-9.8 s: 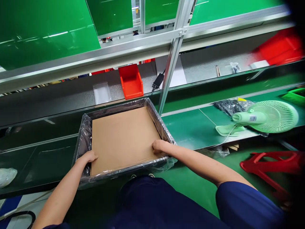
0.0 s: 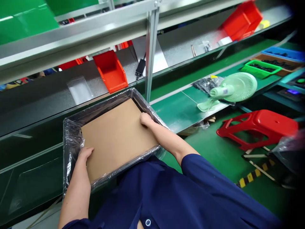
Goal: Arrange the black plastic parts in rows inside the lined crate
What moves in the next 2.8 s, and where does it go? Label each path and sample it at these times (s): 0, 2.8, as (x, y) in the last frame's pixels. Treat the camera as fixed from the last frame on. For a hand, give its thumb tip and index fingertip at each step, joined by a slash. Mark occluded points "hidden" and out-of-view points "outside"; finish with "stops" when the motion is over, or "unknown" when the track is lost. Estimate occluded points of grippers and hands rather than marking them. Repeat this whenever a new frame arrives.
right hand: (139, 119)/(140, 116) (131, 133)/(132, 124)

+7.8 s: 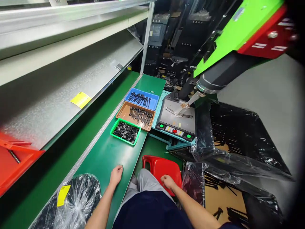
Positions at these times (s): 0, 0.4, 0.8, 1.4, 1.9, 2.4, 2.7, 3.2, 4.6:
black plastic rod: hidden hidden hidden (131, 112) (132, 111) (135, 113) (136, 112) (139, 106) hidden
black plastic rod: hidden hidden hidden hidden hidden (149, 103) (147, 102) (142, 103) hidden
left hand: (123, 168)/(125, 169) (117, 146)/(118, 148) (127, 123)/(127, 123) (133, 115)/(132, 115) (133, 115)/(132, 115) (138, 116)/(136, 117) (139, 116)/(137, 117) (142, 110)/(141, 111) (134, 118)/(134, 119)
right hand: (161, 180)/(163, 181) (165, 157)/(165, 159) (163, 139)/(164, 141) (165, 126)/(164, 128) (167, 127)/(167, 128) (149, 104)/(150, 106) (146, 104)/(147, 105) (142, 105)/(144, 109) (153, 118)/(156, 121)

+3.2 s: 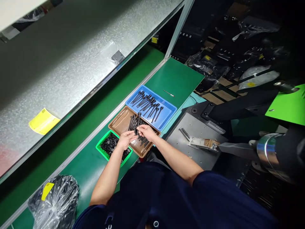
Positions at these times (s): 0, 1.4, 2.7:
brown plastic tray of black rods: (132, 130) (135, 131) (176, 112)
left hand: (135, 133)/(134, 131) (126, 135)/(126, 134) (151, 129)/(152, 123)
right hand: (136, 128)/(139, 131) (152, 139)/(155, 144) (183, 138)/(183, 138)

